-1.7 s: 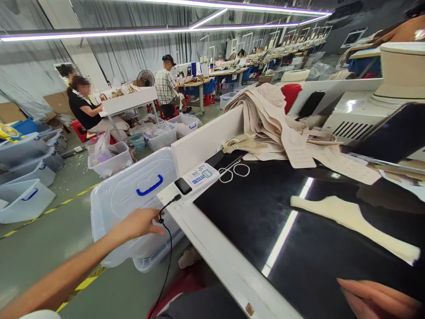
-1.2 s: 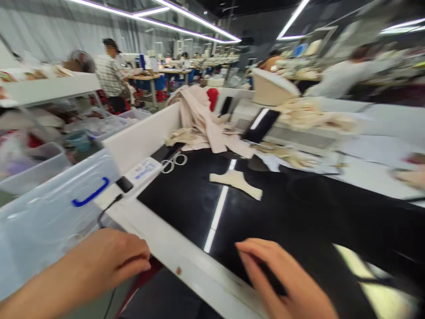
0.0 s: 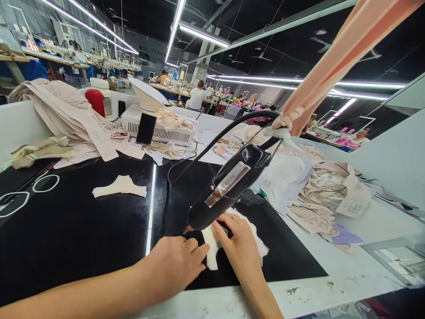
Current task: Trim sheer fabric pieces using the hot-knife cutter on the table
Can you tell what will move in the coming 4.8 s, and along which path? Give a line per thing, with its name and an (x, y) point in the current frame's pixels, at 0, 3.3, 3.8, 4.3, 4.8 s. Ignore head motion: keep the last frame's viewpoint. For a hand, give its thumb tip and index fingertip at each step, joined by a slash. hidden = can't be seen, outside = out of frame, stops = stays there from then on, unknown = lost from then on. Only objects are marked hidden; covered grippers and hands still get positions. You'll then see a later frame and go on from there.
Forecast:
sheer fabric piece: hidden (181, 268) (167, 267) (140, 267) (144, 264)
right hand: (213, 218)/(212, 220) (183, 258)/(183, 271) (167, 257)/(167, 267) (140, 255)/(140, 257) (136, 236)/(136, 232)

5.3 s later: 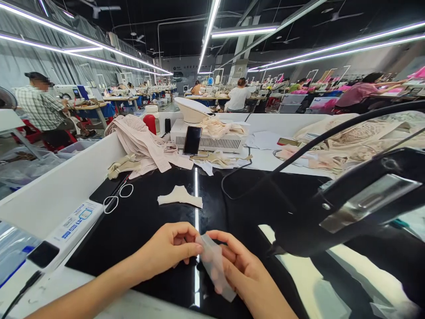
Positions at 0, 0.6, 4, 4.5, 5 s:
sheer fabric piece: (214, 265) (198, 254) (194, 258) stops
sheer fabric piece: (369, 289) (369, 289) (369, 289) (407, 318) outside
left hand: (205, 250)/(201, 248) (203, 232)/(200, 240) unknown
right hand: (211, 247)/(204, 236) (205, 246)/(205, 254) outside outside/(407, 313) outside/(398, 280)

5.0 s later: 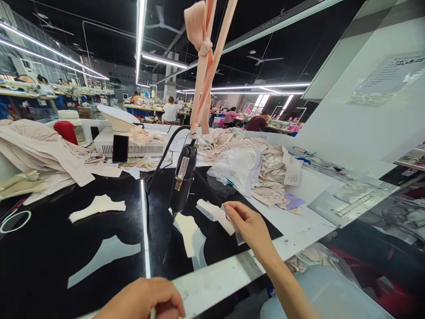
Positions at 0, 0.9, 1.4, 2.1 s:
sheer fabric piece: (232, 222) (244, 223) (206, 243) (147, 259)
left hand: outside (217, 239)/(222, 234) (203, 231)/(209, 236) (137, 272)/(133, 274)
right hand: (225, 204)/(221, 210) (243, 211)/(235, 215) (214, 226)/(207, 220) (157, 239)/(164, 227)

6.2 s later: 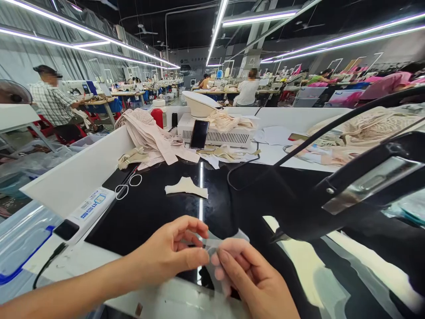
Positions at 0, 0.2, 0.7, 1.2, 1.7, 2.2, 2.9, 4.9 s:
sheer fabric piece: (207, 237) (207, 237) (207, 237) (207, 237) (197, 226) (198, 226) (200, 227) (207, 241)
sheer fabric piece: (224, 253) (213, 268) (198, 275) (204, 241) (202, 241) (202, 242) (202, 242) (213, 249)
left hand: (213, 259)/(209, 236) (216, 257)/(208, 260) (213, 244)/(201, 264) (200, 234)/(198, 219) (193, 230)/(189, 239) (194, 228)/(189, 240) (198, 234)/(199, 239) (208, 253)/(205, 249)

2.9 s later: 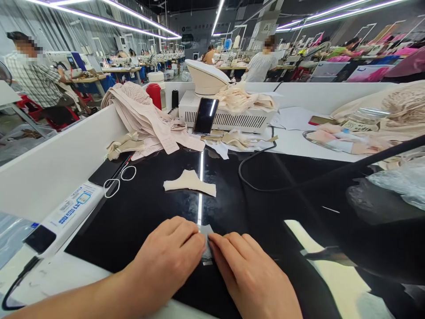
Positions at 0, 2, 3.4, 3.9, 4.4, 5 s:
black hot-knife cutter: (388, 248) hidden (312, 178) (295, 177) (391, 195) outside
sheer fabric piece: (206, 239) (211, 251) stops
sheer fabric piece: (206, 245) (218, 253) stops
left hand: (202, 243)/(203, 246) (214, 266)/(209, 255) (216, 264)/(211, 250) (217, 263)/(210, 252) (214, 269)/(212, 256) (224, 276)/(224, 266)

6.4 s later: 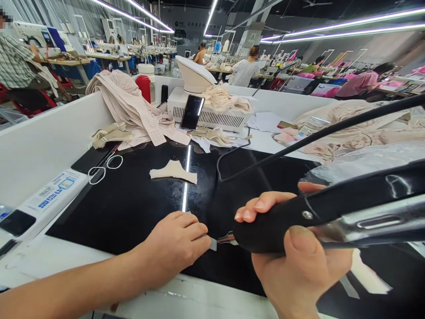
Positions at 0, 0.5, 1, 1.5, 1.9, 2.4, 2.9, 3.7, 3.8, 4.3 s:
black hot-knife cutter: (340, 213) (344, 215) (342, 213) (273, 189) (227, 175) (223, 183) (207, 179) (196, 187) (198, 188) (222, 180)
left hand: (203, 239)/(206, 243) (204, 239)/(206, 243) (206, 242)/(208, 242) (158, 236)/(163, 221) (156, 234)/(158, 230) (150, 244)/(159, 238) (147, 248)/(157, 241) (139, 233)/(149, 233) (141, 233)/(151, 232) (151, 241)/(158, 242)
right hand: (289, 216)/(305, 185) (294, 216)/(305, 187) (289, 218)/(302, 187) (233, 196)/(246, 167) (191, 191)/(211, 163) (190, 196)/(208, 168) (173, 195)/(193, 166) (165, 202)/(185, 170) (164, 200)/(184, 171) (187, 179)/(213, 156)

